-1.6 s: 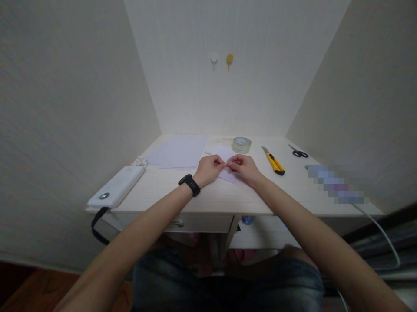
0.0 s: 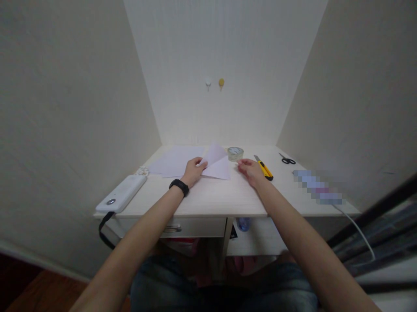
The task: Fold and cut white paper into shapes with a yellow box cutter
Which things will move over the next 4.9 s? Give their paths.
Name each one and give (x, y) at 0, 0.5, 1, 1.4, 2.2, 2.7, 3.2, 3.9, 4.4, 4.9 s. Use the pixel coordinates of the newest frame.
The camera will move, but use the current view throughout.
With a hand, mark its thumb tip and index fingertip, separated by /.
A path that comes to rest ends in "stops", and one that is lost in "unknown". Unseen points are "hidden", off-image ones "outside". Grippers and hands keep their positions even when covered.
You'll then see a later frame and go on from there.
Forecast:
folded white paper sheet: (216, 164) (218, 165) (218, 187) (218, 178) (217, 175) (217, 181) (218, 184) stops
left hand: (208, 163)/(207, 164) (211, 162)/(209, 161) (195, 148)/(204, 159) (234, 192)/(232, 190) (230, 181)/(229, 182) (222, 175)/(218, 174) stops
right hand: (237, 162)/(239, 162) (231, 168)/(233, 166) (229, 180)/(229, 178) (228, 180)/(227, 176) (228, 173)/(230, 171) (227, 169)/(228, 167) (225, 174)/(223, 172) (225, 175)/(223, 174) (225, 177)/(223, 178) (225, 177)/(223, 178)

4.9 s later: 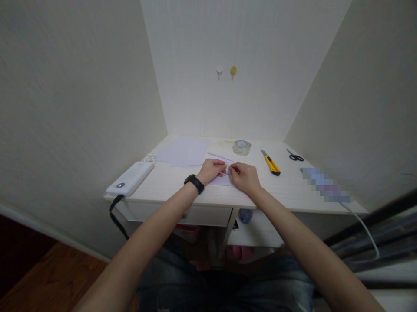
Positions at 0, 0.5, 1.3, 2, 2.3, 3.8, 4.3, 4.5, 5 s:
folded white paper sheet: (223, 176) (221, 168) (222, 169) (219, 168) (218, 168) (222, 173) stops
left hand: (227, 167)/(227, 167) (225, 165)/(226, 158) (226, 165)/(227, 165) (234, 167)/(232, 172) (231, 166)/(231, 161) (228, 168)/(230, 170) (225, 166)/(226, 164) stops
right hand: (231, 168)/(229, 169) (232, 167)/(229, 168) (233, 167)/(229, 167) (241, 159)/(239, 160) (242, 159)/(241, 159) (238, 157)/(240, 157) (232, 167)/(230, 167) stops

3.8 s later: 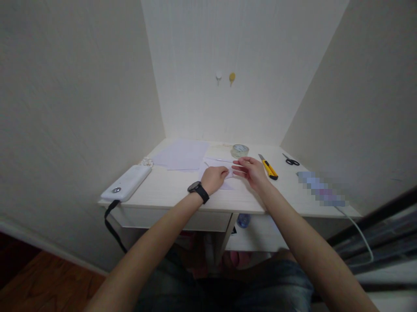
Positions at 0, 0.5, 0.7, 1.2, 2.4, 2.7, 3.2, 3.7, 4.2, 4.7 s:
right hand: (238, 161)/(239, 161) (231, 172)/(230, 172) (231, 172)/(230, 171) (230, 172)/(229, 172) (230, 174)/(229, 174) (230, 173)/(229, 174) (232, 172)/(230, 173) (231, 174)/(229, 174) (231, 174)/(230, 175) (228, 176)/(226, 173)

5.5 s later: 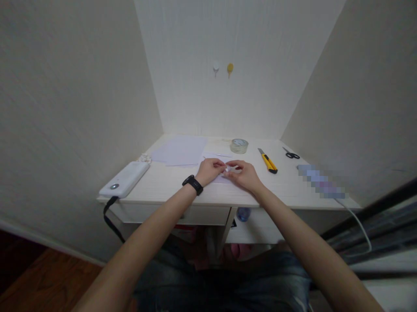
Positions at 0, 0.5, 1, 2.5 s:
right hand: (224, 173)/(225, 165) (226, 171)/(228, 169) (228, 170)/(229, 168) (225, 180)/(224, 175)

